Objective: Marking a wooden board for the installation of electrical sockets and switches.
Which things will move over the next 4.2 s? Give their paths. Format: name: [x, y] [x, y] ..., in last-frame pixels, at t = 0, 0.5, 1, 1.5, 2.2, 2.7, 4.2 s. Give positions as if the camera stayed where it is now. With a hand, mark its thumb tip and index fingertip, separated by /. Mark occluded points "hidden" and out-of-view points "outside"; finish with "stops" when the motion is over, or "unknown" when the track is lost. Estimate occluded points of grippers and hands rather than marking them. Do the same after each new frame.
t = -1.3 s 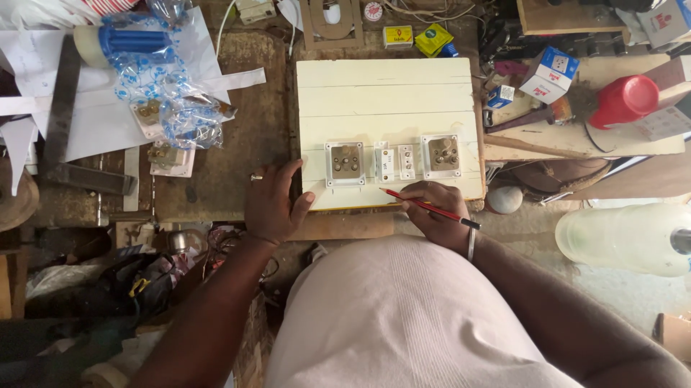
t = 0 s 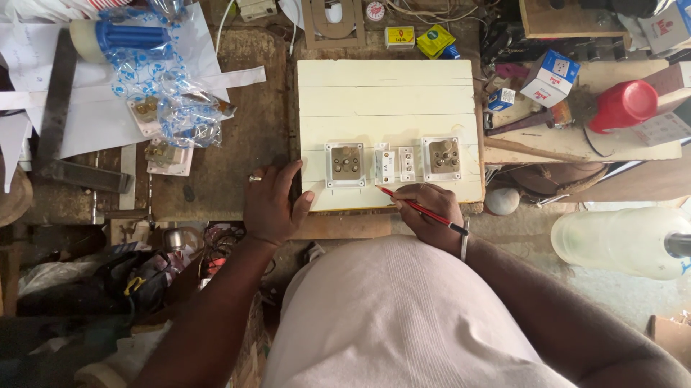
red pencil with black end: [422, 209] [429, 208] [438, 209] [437, 211] [452, 210] [447, 211] [458, 214]
right hand: [398, 204]/[400, 198] [402, 204]/[404, 197] [414, 201]/[415, 197] [413, 202]/[414, 198] [427, 200]/[426, 196] [423, 201]/[424, 194] [435, 199]/[435, 195]

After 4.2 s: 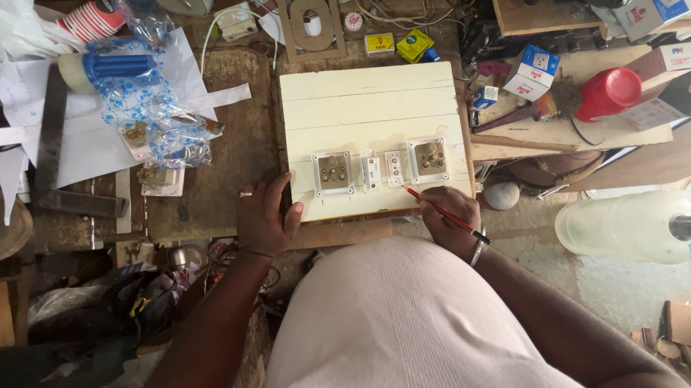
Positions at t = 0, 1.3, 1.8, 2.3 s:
red pencil with black end: [447, 214] [462, 221] [509, 216] [510, 202]
left hand: [303, 203]/[287, 173] [300, 204]/[284, 175] [302, 202]/[285, 175] [439, 194]/[436, 152]
right hand: [424, 202]/[423, 198] [437, 212]/[435, 208] [492, 201]/[488, 194] [489, 197]/[489, 179]

